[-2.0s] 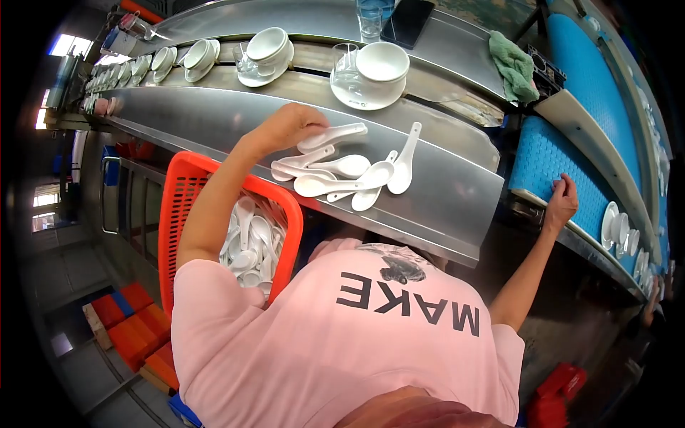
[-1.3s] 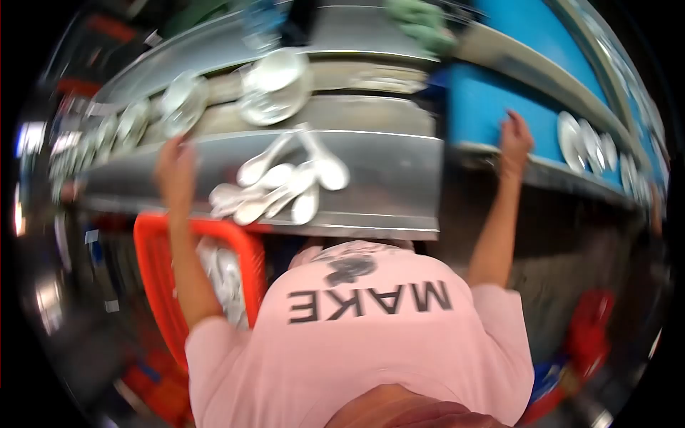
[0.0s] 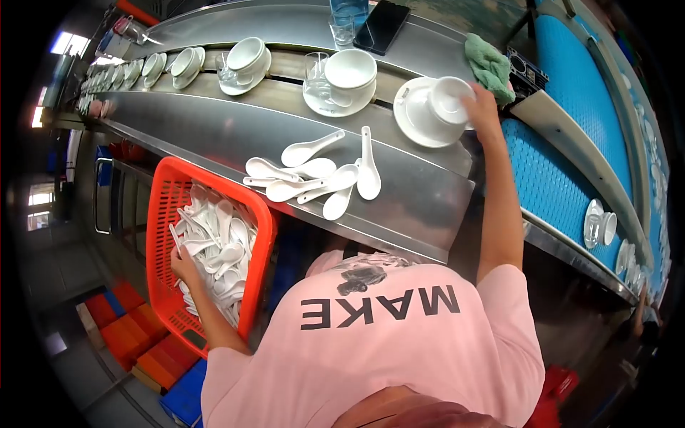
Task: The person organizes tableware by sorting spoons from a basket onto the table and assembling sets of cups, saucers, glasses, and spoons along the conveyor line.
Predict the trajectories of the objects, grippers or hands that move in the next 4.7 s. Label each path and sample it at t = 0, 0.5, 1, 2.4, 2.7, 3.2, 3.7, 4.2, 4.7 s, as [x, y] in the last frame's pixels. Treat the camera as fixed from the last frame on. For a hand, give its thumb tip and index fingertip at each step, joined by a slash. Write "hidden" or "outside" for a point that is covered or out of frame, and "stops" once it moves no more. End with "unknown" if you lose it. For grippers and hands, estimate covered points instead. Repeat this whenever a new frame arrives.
small clear glass: [342, 33] [338, 33] hidden [417, 123] stops
white ceramic spoon: hidden hidden hidden [382, 104] [395, 68] hidden hidden hidden hidden
white ceramic spoon: hidden hidden hidden [337, 66] [370, 34] [398, 62] [415, 76] [429, 118] [429, 118]
left hand: [182, 246]/[177, 246] [191, 238]/[187, 238] [189, 230]/[191, 233] [361, 79]/[346, 77] [383, 48]/[368, 42] [406, 80]/[394, 76] [417, 92]/[408, 87] [286, 95]/[282, 85] [271, 164]/[272, 152]
right hand: [463, 97]/[465, 83] [336, 29]/[341, 29] [406, 121]/[402, 112] [578, 208]/[595, 202] [578, 207]/[595, 202] [578, 206]/[594, 201] [578, 208]/[595, 202] [581, 224]/[595, 221] [434, 212]/[434, 198]

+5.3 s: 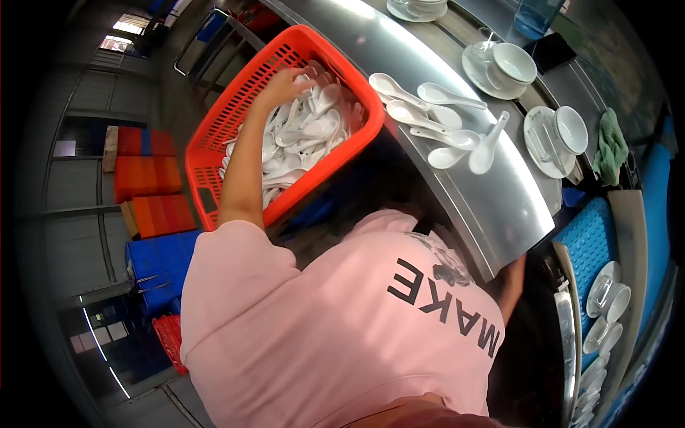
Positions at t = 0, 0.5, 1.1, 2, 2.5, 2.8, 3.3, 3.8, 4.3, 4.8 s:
white cup, bowl and saucer set: [608, 292] [608, 292] [602, 258] [606, 180] outside stops
white cup, bowl and saucer set: [603, 335] [603, 335] [603, 335] [603, 335] [603, 335] [590, 266] [589, 216] [588, 140] outside outside
white cup, bowl and saucer set: hidden hidden hidden [616, 318] [616, 318] [616, 318] [616, 318] [616, 318] [616, 318] [601, 267]
stack of white spoons: hidden hidden hidden [326, 92] [278, 59] [279, 30] [443, 42] [426, 69] [432, 72] [432, 72]
white ceramic spoon: hidden hidden hidden hidden hidden hidden hidden [441, 63] [447, 65] [455, 30]
left hand: [312, 85]/[305, 68] [320, 104]/[313, 75] [320, 107]/[314, 89] [327, 99]/[321, 82] [291, 66]/[288, 66] [294, 37]/[289, 37] [423, 52]/[440, 29] [415, 78]/[427, 61] [431, 57]/[437, 54] [437, 27]/[431, 26]
right hand: [508, 239]/[511, 229] [616, 295]/[624, 290] [614, 263]/[619, 255] [594, 188]/[596, 176] [622, 219]/[629, 214] [604, 278]/[612, 268] [598, 241]/[605, 231] [586, 192]/[588, 180] [627, 291]/[639, 280] [604, 294]/[611, 289]

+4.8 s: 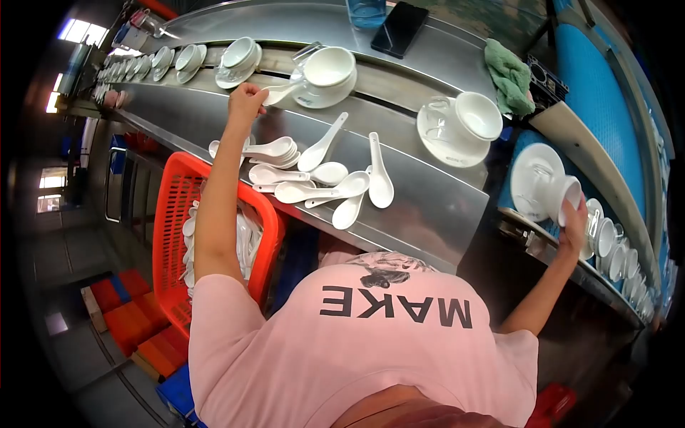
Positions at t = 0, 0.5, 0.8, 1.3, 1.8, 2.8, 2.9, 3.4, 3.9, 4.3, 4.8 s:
white cup, bowl and saucer set: [544, 184] [493, 144] [486, 137] [442, 113] [222, 33] stops
white cup, bowl and saucer set: [597, 230] [597, 230] [597, 230] [597, 230] [560, 201] [472, 136] stops
white cup, bowl and saucer set: hidden [608, 246] [608, 246] [608, 246] [608, 246] [608, 246] [608, 246] [555, 199] [537, 169] [477, 133] [505, 138]
small clear glass: [437, 120] [365, 78] [337, 72] [272, 62] [272, 62] [272, 62] [272, 62] [272, 62] hidden hidden hidden
small clear glass: hidden hidden hidden hidden hidden [449, 117] [449, 117] [449, 117] [412, 80] [364, 84] [361, 87]
small clear glass: hidden hidden hidden hidden hidden hidden hidden [558, 174] [504, 155] [448, 141] [448, 125]
white ceramic spoon: [320, 144] [320, 144] [320, 144] [320, 144] [310, 111] hidden hidden hidden hidden hidden hidden
white ceramic spoon: [379, 173] [379, 173] [379, 173] [379, 173] [379, 173] [346, 119] [328, 124] hidden hidden hidden hidden
white ceramic spoon: [278, 93] [273, 79] [273, 79] [273, 79] hidden hidden hidden hidden hidden hidden hidden
left hand: [266, 91]/[261, 92] [353, 78]/[348, 61] [342, 71]/[327, 60] [318, 95]/[311, 92] [307, 108]/[307, 108] [343, 108]/[344, 109] [332, 108]/[332, 106] [346, 108]/[345, 102] [411, 91]/[401, 68] [369, 89]/[353, 75] [348, 170]/[348, 156]
right hand: [563, 198]/[569, 184] [514, 152]/[515, 133] [507, 149]/[506, 130] [479, 118]/[479, 102] [574, 197]/[575, 181] [527, 139]/[525, 130] [559, 154]/[562, 145] [563, 218]/[569, 210] [545, 187]/[547, 174] [495, 142]/[495, 125] [497, 135]/[492, 127]

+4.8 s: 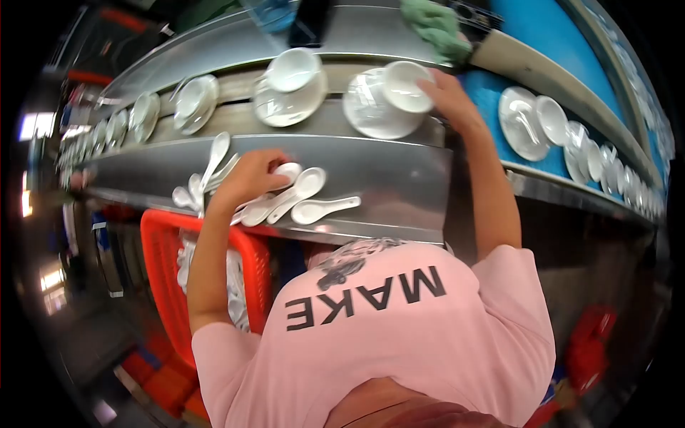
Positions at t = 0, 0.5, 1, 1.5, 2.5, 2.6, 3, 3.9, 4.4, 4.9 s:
white cup, bowl and saucer set: [387, 100] [327, 83] stops
white cup, bowl and saucer set: [532, 122] [518, 116] [448, 112] [410, 97] [374, 94] stops
white cup, bowl and saucer set: [583, 155] [583, 155] [583, 155] [583, 155] [518, 128] [515, 127] [451, 107] [368, 100] stops
white cup, bowl and saucer set: hidden hidden [573, 153] [573, 153] [573, 153] [573, 153] [573, 153] [573, 153] [510, 126] [426, 104]
small clear glass: [364, 96] [344, 69] [317, 72] [285, 91] [230, 99] [230, 99] [230, 99] [230, 99] hidden hidden
small clear glass: hidden hidden hidden hidden [500, 115] [489, 115] [400, 111] [270, 91] [270, 91] [277, 86]
white ceramic spoon: [285, 174] [258, 122] hidden hidden hidden hidden hidden hidden hidden hidden
white ceramic spoon: [215, 156] [215, 156] [215, 156] [215, 156] [201, 148] [203, 141] [210, 122] [172, 122] hidden hidden
white ceramic spoon: hidden hidden [230, 159] [230, 159] [230, 159] [230, 159] [230, 159] [244, 133] hidden hidden
left hand: [285, 178]/[283, 164] [254, 139]/[260, 129] [311, 75]/[292, 51] [275, 93]/[263, 80] [188, 153]/[190, 141] [192, 148]/[193, 142] [212, 127]/[211, 131] [231, 134]/[227, 133] [264, 99]/[260, 97] [289, 94]/[276, 79]
right hand: [423, 85]/[418, 77] [540, 120]/[541, 103] [479, 114]/[478, 94] [442, 95]/[439, 75] [543, 142]/[544, 122] [539, 142]/[540, 123] [494, 115]/[491, 96] [570, 141]/[578, 127] [537, 139]/[540, 124] [459, 103]/[456, 85]

